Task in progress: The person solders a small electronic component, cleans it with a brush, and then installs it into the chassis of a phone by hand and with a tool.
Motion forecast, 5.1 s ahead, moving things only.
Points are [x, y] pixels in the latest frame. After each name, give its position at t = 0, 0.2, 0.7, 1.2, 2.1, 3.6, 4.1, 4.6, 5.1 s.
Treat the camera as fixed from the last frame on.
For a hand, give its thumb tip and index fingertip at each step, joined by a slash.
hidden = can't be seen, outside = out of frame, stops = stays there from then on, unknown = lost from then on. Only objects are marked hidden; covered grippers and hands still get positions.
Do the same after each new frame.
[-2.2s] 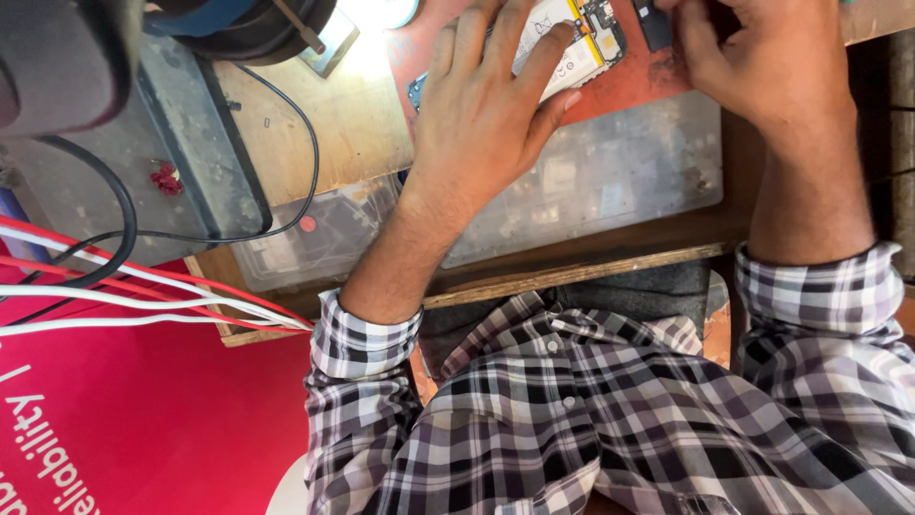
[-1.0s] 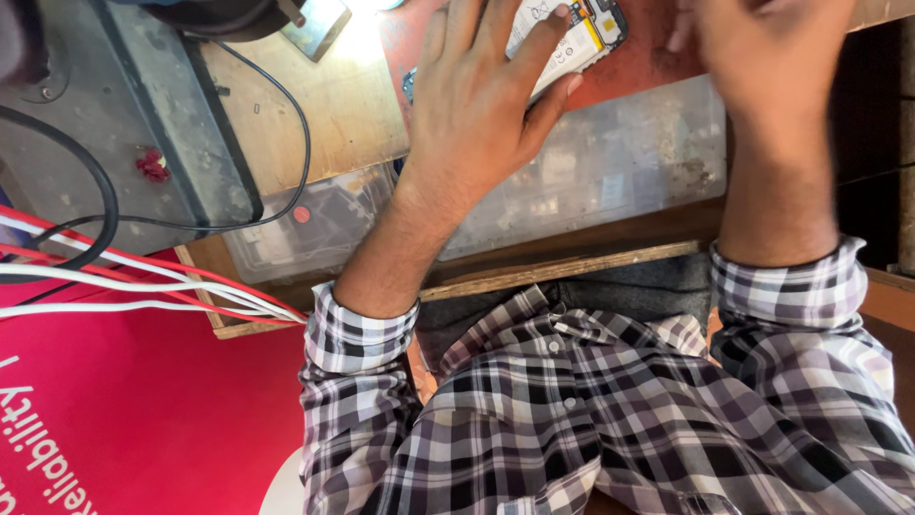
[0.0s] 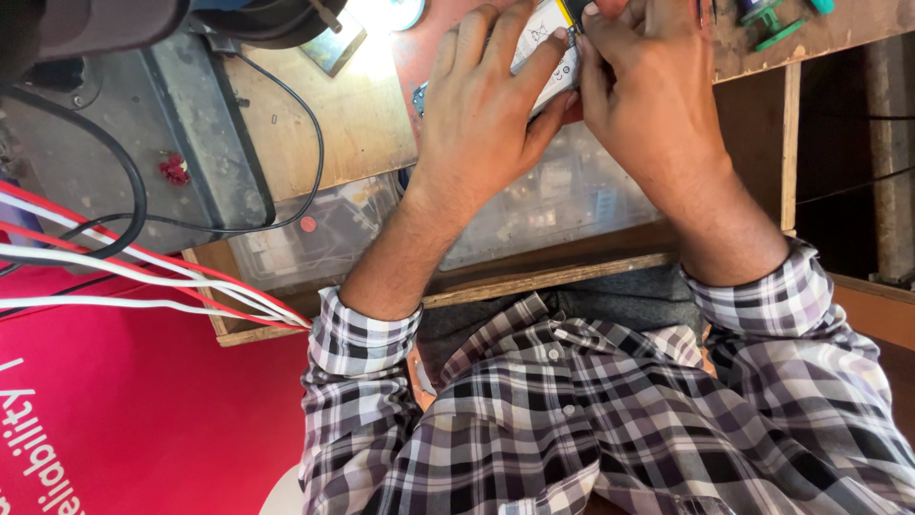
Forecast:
opened phone with exposed battery: [529, 60] [526, 63] [518, 70] [516, 69] [509, 62] [480, 109] [480, 109] [503, 65] [538, 33]
small black phone speaker cover: [580, 14] [577, 17] [599, 50] [596, 43] [590, 40] [563, 93] [563, 93] [591, 35] [622, 14]
white charging cable with orange-tipped plug: [143, 255] [143, 255] [143, 255] [143, 255] [99, 280] [321, 366] [345, 292] [342, 162] [366, 169]
left hand: [566, 96]/[556, 36] [566, 96]/[556, 35] [571, 93]/[565, 3] [592, 88]/[576, 4] [176, 266]/[180, 257] [250, 395]/[303, 347] [459, 284]/[483, 222] [585, 102]/[568, 31] [588, 106]/[567, 38]
right hand: [585, 42]/[592, 41] [591, 50]/[586, 34] [621, 57]/[611, 26] [614, 55]/[611, 23] [610, 31]/[611, 19] [627, 209]/[606, 196] [713, 61]/[694, 67] [628, 28]/[647, 3] [656, 35]/[654, 12]

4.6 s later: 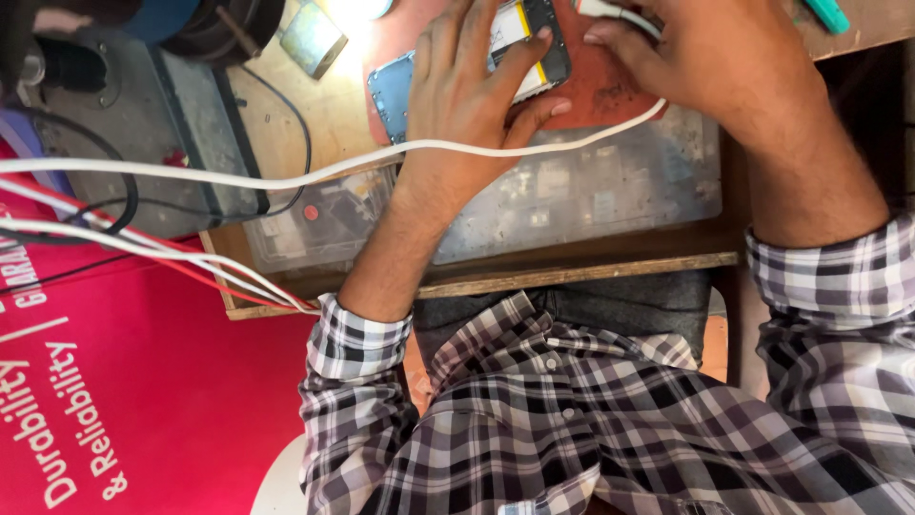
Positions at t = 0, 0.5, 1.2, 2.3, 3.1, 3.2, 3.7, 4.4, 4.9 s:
opened phone with exposed battery: [469, 72] [491, 42] [503, 35] [490, 44] [478, 59] [477, 59] [469, 66] [457, 98] [452, 74]
small black phone speaker cover: [548, 40] [568, 19] [574, 17] [570, 29] [565, 40] [564, 40] [555, 40] [537, 61] [531, 28]
white charging cable with orange-tipped plug: [343, 166] [377, 150] [395, 147] [378, 146] [363, 153] [361, 153] [352, 150] [81, 178] [81, 178]
left hand: [564, 102]/[542, 35] [562, 106]/[536, 43] [566, 120]/[542, 49] [563, 116]/[555, 43] [555, 119]/[542, 60] [555, 119]/[541, 61] [561, 110]/[541, 52] [566, 87]/[549, 66] [568, 48]/[548, 34]
right hand: [606, 28]/[625, 3] [626, 34]/[619, 13] [618, 44]/[611, 30] [620, 47]/[610, 38] [612, 52]/[604, 36] [609, 54]/[602, 38] [614, 48]/[609, 16] [667, 21]/[639, 14] outside

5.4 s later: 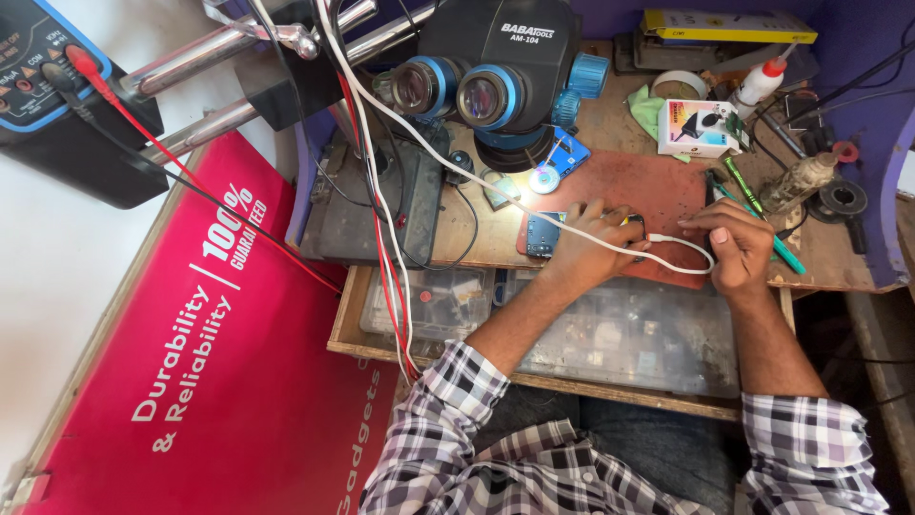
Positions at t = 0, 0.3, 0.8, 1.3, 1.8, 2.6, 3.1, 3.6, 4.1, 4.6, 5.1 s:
white charging cable with orange-tipped plug: [483, 185] [483, 185] [502, 197] [494, 193] [492, 190] [496, 187] stops
right hand: [710, 223]/[685, 220] [709, 227]/[684, 222] [682, 229]/[675, 225] [668, 227]/[665, 217] [666, 235]/[657, 222] [657, 242]/[652, 223] stops

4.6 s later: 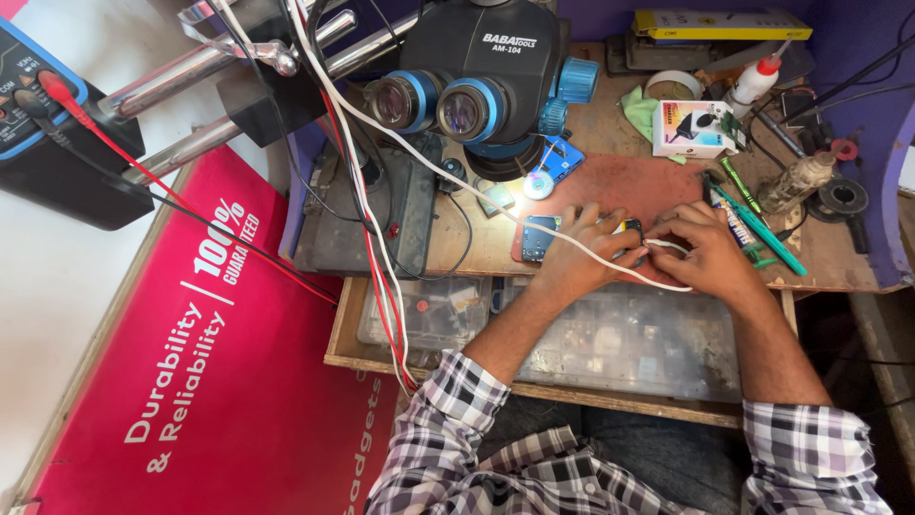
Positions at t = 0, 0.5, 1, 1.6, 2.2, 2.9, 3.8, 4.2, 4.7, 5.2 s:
small black phone speaker cover: [633, 230] [634, 235] [632, 238] [631, 241] [631, 241] [634, 240] [639, 249] stops
white charging cable with orange-tipped plug: [486, 199] [486, 200] [482, 200] [483, 203] [483, 203] [485, 201] [494, 235] [492, 221] stops
left hand: [642, 252]/[629, 243] [646, 264]/[633, 243] [645, 269]/[631, 244] [647, 275]/[630, 246] [646, 274]/[631, 246] [648, 271]/[635, 245] [651, 279]/[638, 242] stops

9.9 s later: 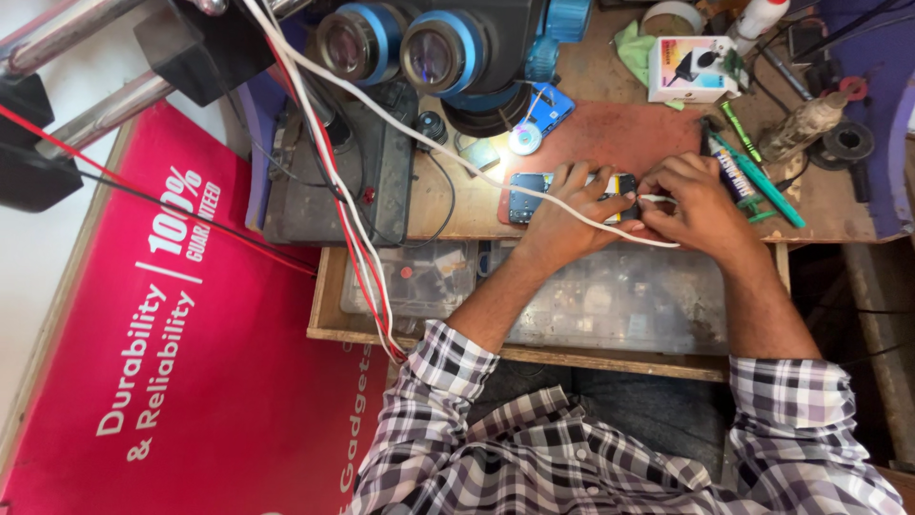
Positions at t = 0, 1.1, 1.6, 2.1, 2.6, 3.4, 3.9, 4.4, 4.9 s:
opened phone with exposed battery: [573, 199] [576, 203] [576, 205] [577, 204] [575, 208] [548, 211] stops
small black phone speaker cover: [629, 195] [631, 198] [632, 200] [631, 200] [631, 203] [597, 209] stops
white charging cable with orange-tipped plug: [476, 170] [487, 185] [492, 184] [492, 185] [493, 189] [356, 232] stops
plain white charging cable: hidden hidden hidden hidden hidden [340, 255] [360, 268] [363, 276] [469, 296]
left hand: [636, 227]/[629, 197] [641, 233]/[629, 202] [641, 236]/[630, 205] [640, 236]/[630, 204] [642, 237]/[630, 205] [203, 418]/[237, 407] [392, 263]/[345, 256] [379, 277]/[374, 270] [489, 300]/[491, 301]
right hand: [646, 212]/[647, 192] [646, 216]/[649, 197] [644, 218]/[649, 199] [645, 219]/[651, 200] [654, 207]/[665, 197] [493, 396]/[484, 375] [516, 381]/[508, 368] [513, 377]/[507, 365] [494, 346]/[495, 332]

